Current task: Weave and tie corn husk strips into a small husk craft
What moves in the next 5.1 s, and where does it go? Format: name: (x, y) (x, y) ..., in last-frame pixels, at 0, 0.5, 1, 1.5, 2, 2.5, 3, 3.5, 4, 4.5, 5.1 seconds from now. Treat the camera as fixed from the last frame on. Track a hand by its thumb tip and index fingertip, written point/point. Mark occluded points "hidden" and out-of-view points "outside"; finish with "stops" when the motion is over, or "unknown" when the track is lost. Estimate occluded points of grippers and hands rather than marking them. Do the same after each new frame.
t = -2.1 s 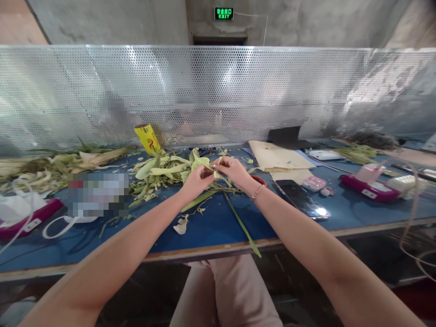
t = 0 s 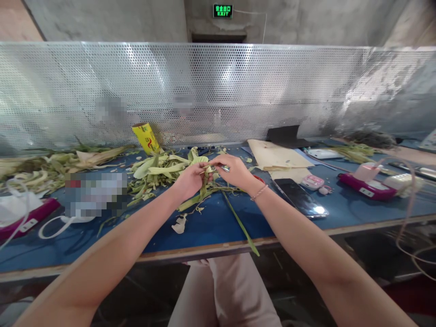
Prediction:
small woven corn husk craft: (207, 170) (209, 169) (209, 166) (207, 162) (203, 162) (204, 162) stops
left hand: (208, 171)/(208, 166) (209, 171)/(207, 167) (208, 169)/(206, 169) (204, 167)/(203, 168) (199, 163)/(198, 162) (200, 163)/(199, 165) (206, 168)/(205, 172) (206, 165)/(209, 171) (209, 170)/(211, 173) (206, 165)/(205, 169) (206, 164)/(206, 169)
right hand: (217, 167)/(208, 166) (210, 167)/(215, 173) (207, 164)/(214, 166) (209, 159)/(209, 160) (208, 163)/(210, 163) (212, 166)/(209, 166) (211, 166)/(205, 164) (211, 167)/(205, 165) (207, 162)/(206, 166) (209, 161)/(208, 161) (205, 165)/(207, 166)

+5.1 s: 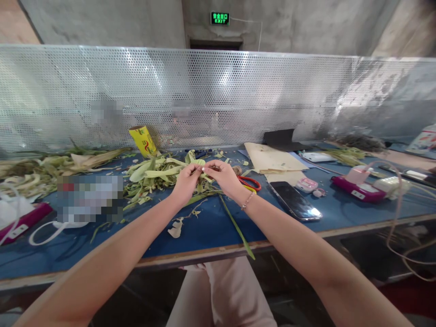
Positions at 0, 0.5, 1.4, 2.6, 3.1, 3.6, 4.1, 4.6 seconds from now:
right hand: (203, 169)/(204, 169) (202, 170)/(207, 172) (209, 165)/(212, 163) (208, 165)/(215, 163) (208, 166)/(215, 164) (208, 169)/(214, 165) (209, 167)/(214, 165) (211, 165)/(209, 163)

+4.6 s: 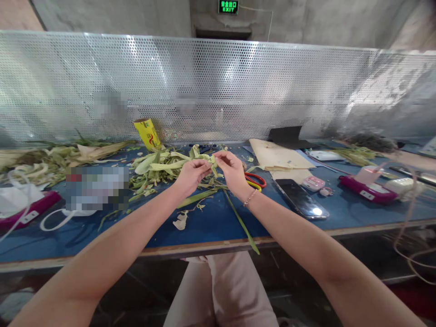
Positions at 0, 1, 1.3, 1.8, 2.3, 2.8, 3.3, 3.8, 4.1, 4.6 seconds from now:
right hand: (216, 158)/(214, 157) (213, 161)/(213, 162) (211, 161)/(211, 162) (211, 160)/(213, 165) (211, 169)/(209, 160) (215, 163)/(216, 159) (215, 161)/(212, 160) (214, 159)/(209, 164) (214, 160)/(210, 162) (216, 156)/(215, 163)

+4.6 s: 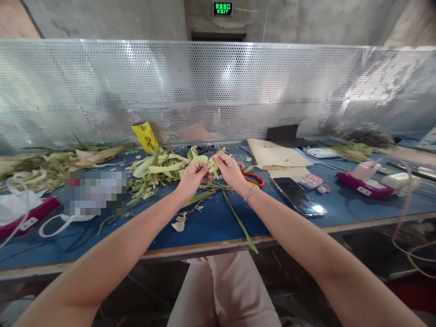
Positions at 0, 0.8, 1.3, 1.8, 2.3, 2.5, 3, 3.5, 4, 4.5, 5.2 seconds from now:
left hand: (211, 166)/(207, 170) (198, 163)/(197, 167) (196, 161)/(194, 164) (199, 161)/(196, 163) (208, 168)/(206, 170) (210, 170)/(209, 172) (212, 164)/(208, 176) (200, 162)/(202, 170) (196, 160)/(197, 165) (201, 160)/(201, 167) (207, 162)/(204, 172)
right hand: (213, 158)/(212, 164) (204, 171)/(206, 163) (205, 169)/(205, 161) (209, 166)/(207, 166) (213, 155)/(216, 164) (217, 155)/(218, 163) (216, 157)/(214, 161) (206, 165)/(207, 169) (214, 158)/(216, 166) (218, 152)/(220, 160) (209, 162)/(214, 169)

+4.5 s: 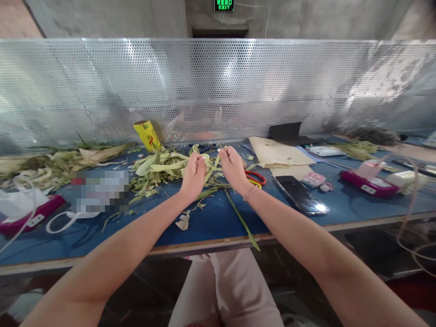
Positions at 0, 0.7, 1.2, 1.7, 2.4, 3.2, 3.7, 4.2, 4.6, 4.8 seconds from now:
right hand: (220, 150)/(222, 158) (211, 160)/(216, 168) (208, 161)/(210, 169) (213, 160)/(214, 167) (210, 162)/(213, 169) (207, 163)/(210, 171) (211, 161)/(212, 167) (215, 156)/(217, 163) stops

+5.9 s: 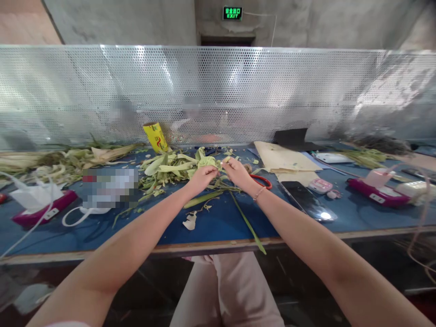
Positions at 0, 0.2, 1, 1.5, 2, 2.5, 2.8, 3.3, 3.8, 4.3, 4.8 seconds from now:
right hand: (221, 162)/(223, 167) (216, 166)/(221, 170) (219, 168)/(222, 175) (213, 172)/(215, 178) (212, 170)/(215, 175) (222, 161)/(226, 162) (218, 168)/(221, 167) (220, 171)/(221, 175) (221, 172)/(217, 171) (217, 174)/(218, 179) (217, 179)/(215, 181)

